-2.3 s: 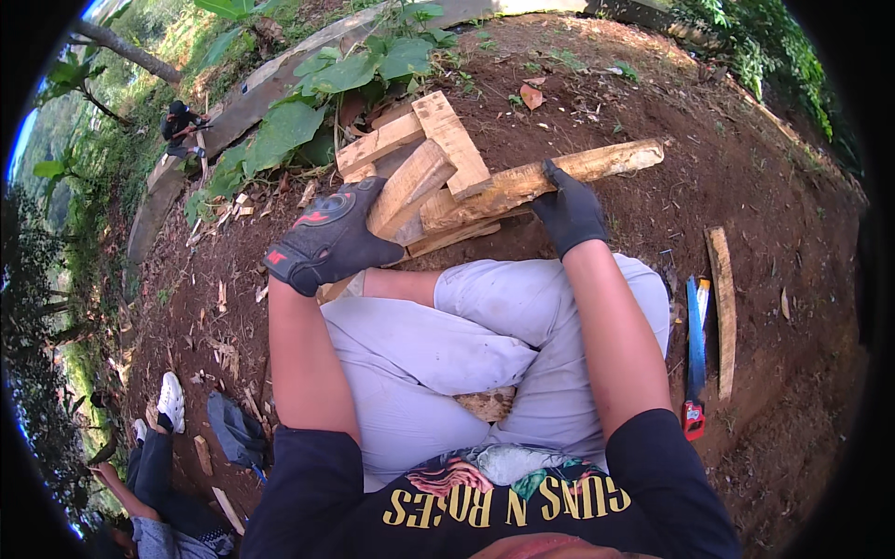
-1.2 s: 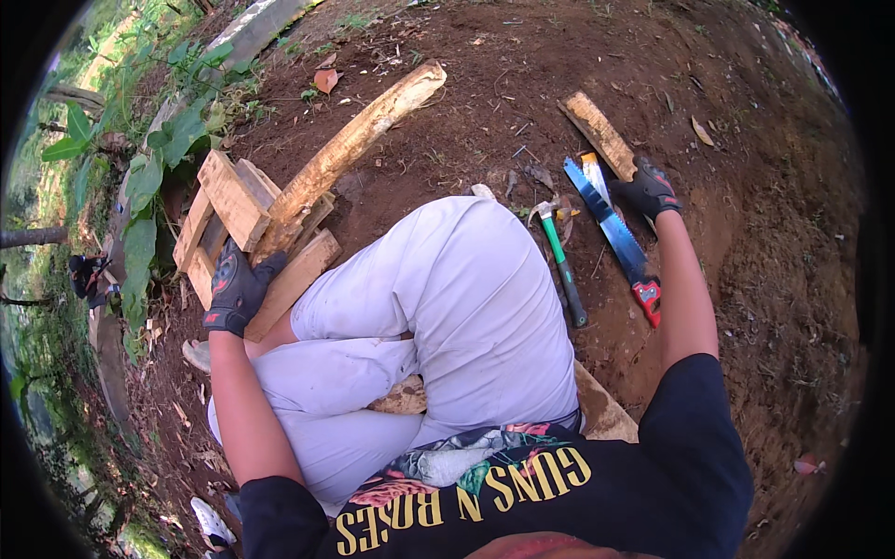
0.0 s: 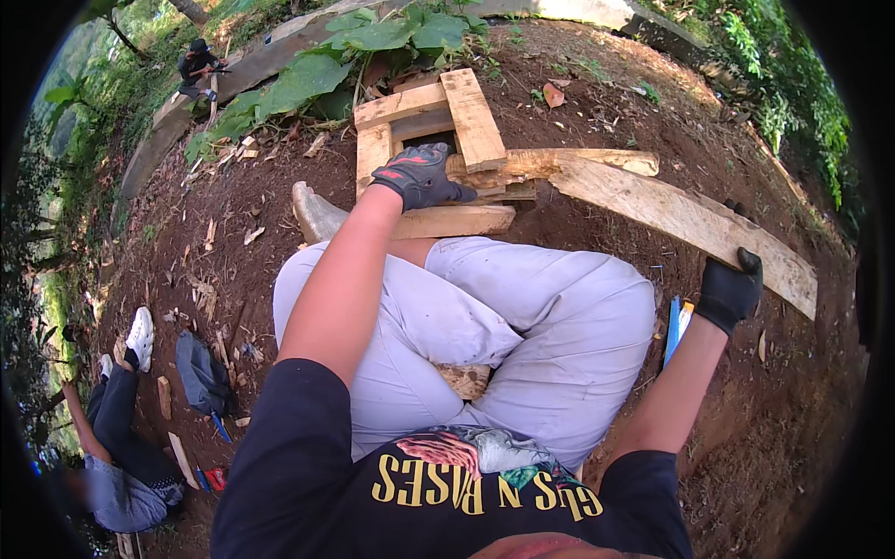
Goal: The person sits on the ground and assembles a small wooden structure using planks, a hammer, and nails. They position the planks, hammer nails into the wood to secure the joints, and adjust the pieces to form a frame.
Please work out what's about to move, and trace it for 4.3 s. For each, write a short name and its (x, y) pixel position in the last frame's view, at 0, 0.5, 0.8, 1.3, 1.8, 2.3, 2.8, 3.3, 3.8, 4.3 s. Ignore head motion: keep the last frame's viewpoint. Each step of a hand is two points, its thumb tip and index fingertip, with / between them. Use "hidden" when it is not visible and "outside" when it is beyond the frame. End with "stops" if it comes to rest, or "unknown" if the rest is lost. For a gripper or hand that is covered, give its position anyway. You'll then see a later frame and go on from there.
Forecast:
long flat wooden plank: (685, 219) (617, 186) (585, 181) (582, 174) (559, 168) (540, 166) (521, 174) (509, 166) (522, 158) (479, 177)
long rough plank with bark: (545, 161) (599, 156) (599, 156) (599, 156) (599, 156) (527, 143) (528, 151) (557, 156) (582, 161) (576, 160)
left hand: (471, 197)/(445, 150) (460, 202)/(441, 145) (462, 203)/(431, 144) (495, 188)/(440, 113) (485, 197)/(437, 120) (471, 193)/(439, 127) (428, 144)/(412, 146) (380, 146)/(358, 147) (535, 175)/(526, 105) (541, 195)/(538, 146)
right hand: (742, 257)/(746, 218) (634, 201)/(628, 189) (614, 204)/(609, 192) (605, 180)/(594, 176) (635, 132)/(659, 113) (544, 139)/(546, 132) (553, 143)/(551, 140) (582, 157)/(588, 158) (604, 155)/(606, 158) (600, 147)/(600, 151)

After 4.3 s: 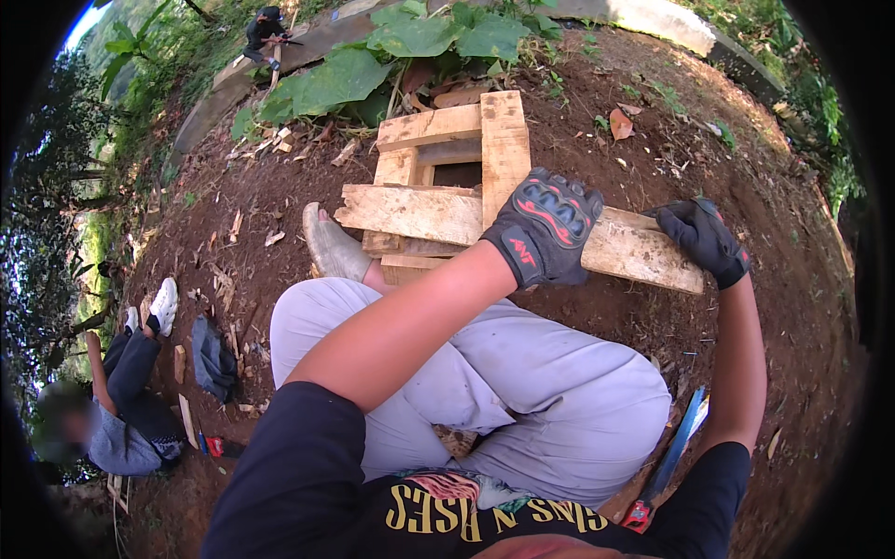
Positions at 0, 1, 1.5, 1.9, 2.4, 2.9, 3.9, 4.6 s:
long flat wooden plank: (510, 228) (486, 198) (482, 204) (474, 204) (470, 205) (465, 204) (485, 194) (454, 204)
long rough plank with bark: (629, 219) hidden hidden hidden hidden hidden (654, 231) (654, 231)
left hand: (578, 263)/(587, 200) (454, 145)/(448, 145) (473, 157)/(455, 160) (474, 158)/(460, 161) (464, 160)/(456, 161) (466, 160)/(451, 157) (413, 128)/(390, 125) (308, 284)/(299, 269)
right hand: (660, 213)/(660, 213) (643, 285)/(660, 212) (632, 285)/(649, 211) (630, 277)/(642, 201) (613, 272)/(633, 199) (606, 261)/(618, 187) (673, 421)/(679, 414) (591, 253)/(599, 234)

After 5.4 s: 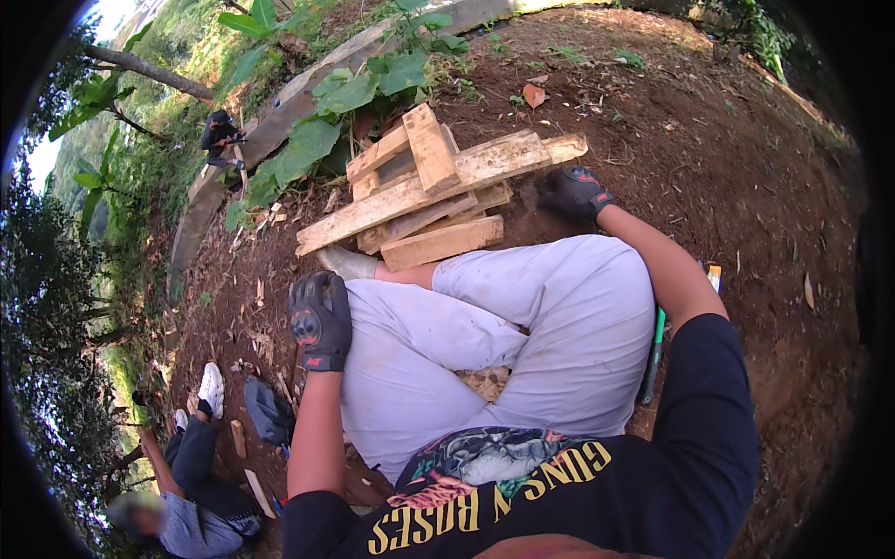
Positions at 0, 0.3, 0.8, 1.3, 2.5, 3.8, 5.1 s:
short wooden block: (442, 243) (442, 243) (467, 232) (460, 218) (383, 185) (373, 193) (390, 195)
left hand: (336, 281)/(331, 280) (344, 275)/(337, 274) (446, 236)/(452, 222) (450, 241)/(435, 227) (406, 187)/(405, 184) (298, 194)/(305, 188) (310, 187)/(329, 188)
right hand: (542, 198)/(550, 187) (601, 189)/(610, 192) (716, 323)/(716, 322) (726, 346)/(724, 345) (473, 178)/(469, 178) (444, 162)/(445, 168) (446, 166)/(459, 172)

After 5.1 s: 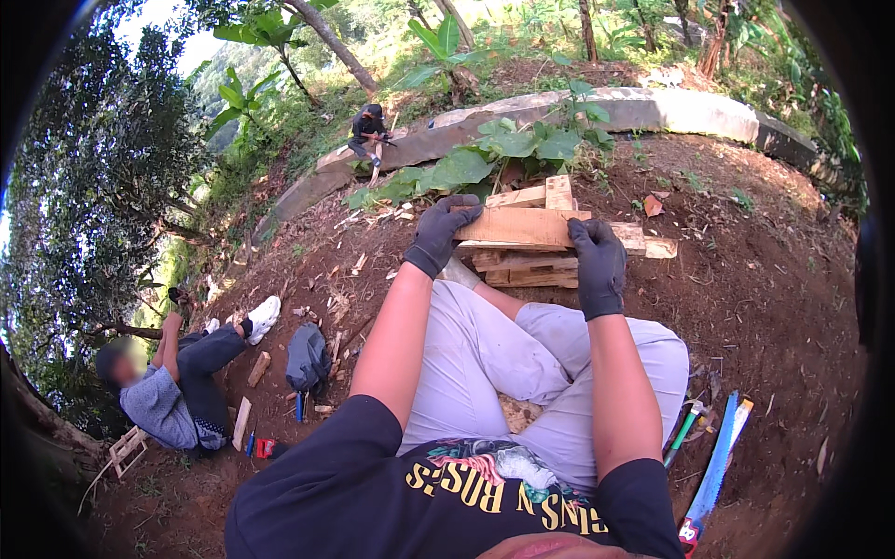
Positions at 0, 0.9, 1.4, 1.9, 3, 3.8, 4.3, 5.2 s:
short wooden block: (520, 226) (546, 211) (553, 215) (541, 230) (555, 240) (550, 246) (544, 256) (537, 249)
left hand: (464, 193)/(476, 202) (409, 149)/(398, 144) (555, 239)/(551, 197) (555, 244)/(542, 215) (571, 257)/(551, 234) (559, 269)/(552, 238) (542, 278)/(553, 239) (553, 266)/(560, 228)
right hand: (569, 223)/(575, 234) (589, 222)/(595, 226) (609, 217)/(608, 225) (594, 213)/(604, 216) (604, 263)/(608, 259) (604, 248)/(611, 247) (603, 223)/(611, 224) (572, 248)/(574, 237)

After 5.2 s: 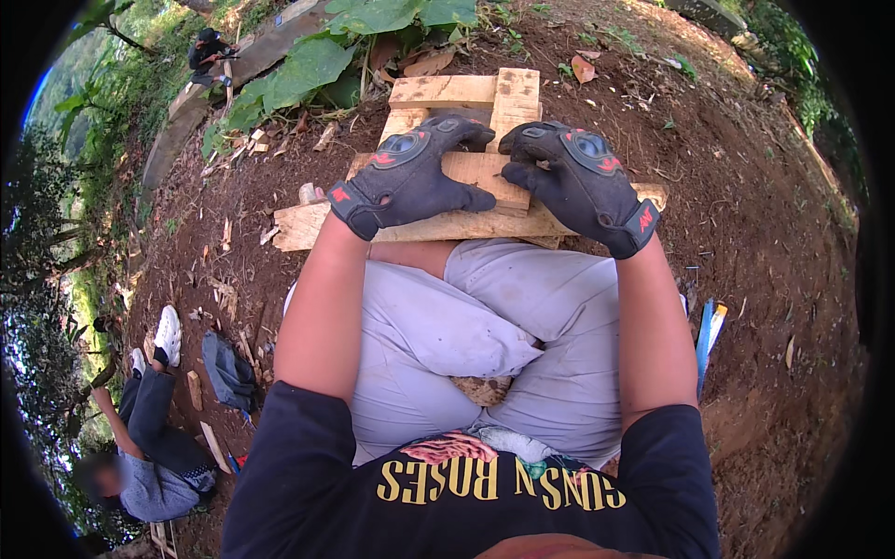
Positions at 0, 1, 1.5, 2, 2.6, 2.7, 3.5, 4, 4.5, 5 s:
short wooden block: (454, 176) (473, 167) (423, 174) (418, 174) (424, 167) (430, 162) (426, 163) (408, 172) stops
green-handled claw hammer: (675, 379) (675, 379) hidden hidden (683, 375) (703, 383) (504, 99) (506, 98) (512, 102) (513, 106)
left hand: (488, 202)/(485, 134) (493, 155)/(502, 134) (518, 167)/(524, 141) (525, 171)/(531, 150) (536, 177)/(543, 155) (540, 180)/(546, 157) (531, 178)/(538, 159) (522, 178)/(529, 161) stops
right hand: (515, 170)/(513, 148) (679, 337)/(689, 338) (649, 380)/(651, 381) (645, 377)/(652, 375) (681, 394)/(692, 383) (699, 399)/(707, 390) (518, 213)/(558, 163) (518, 205)/(541, 161) (519, 210)/(544, 166) (517, 209)/(544, 167)

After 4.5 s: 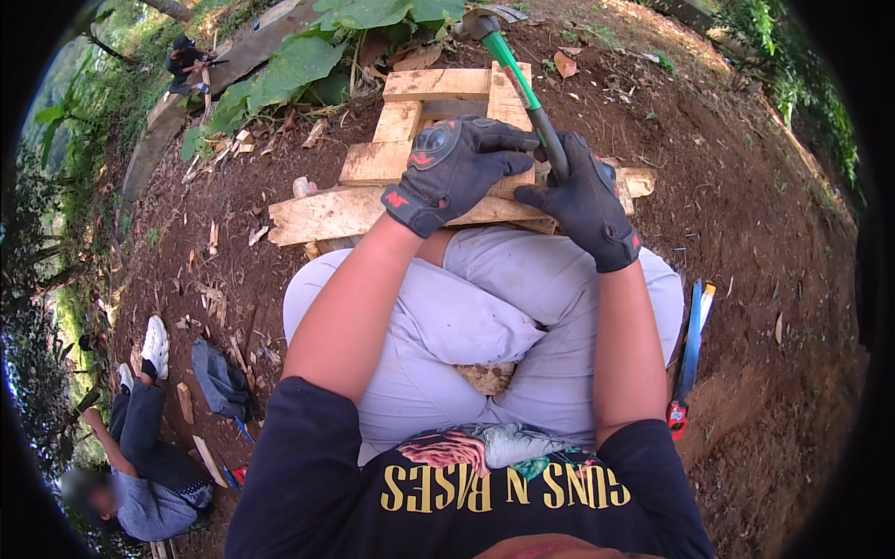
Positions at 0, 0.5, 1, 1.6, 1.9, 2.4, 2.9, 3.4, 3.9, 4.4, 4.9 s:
short wooden block: (411, 164) (412, 164) (412, 160) (422, 155) (429, 148) (430, 143) (429, 144) (428, 147) (431, 146) (420, 154) (413, 163)
green-handled claw hammer: (522, 87) (521, 90) (529, 87) (542, 83) (547, 76) (546, 66) (545, 70) (539, 71) (544, 68) (531, 85) (607, 165)
left hand: (526, 166)/(528, 151) (527, 164)/(524, 146) (534, 164)/(537, 148) (546, 173)/(541, 155) (551, 169)/(542, 152) (552, 165)/(543, 147) (552, 167)/(543, 148) (552, 167)/(544, 148) (554, 166)/(546, 148) (543, 172)/(536, 157) (536, 165)/(529, 154)
right hand: (518, 195)/(540, 153) (517, 194)/(540, 154) (539, 188)/(555, 146) (550, 168)/(556, 128) (556, 160)/(569, 124) (563, 151)/(573, 118) (562, 156)/(574, 118) (556, 161)/(567, 119) (564, 155)/(574, 118) (538, 178)/(555, 138) (616, 246)/(621, 232)

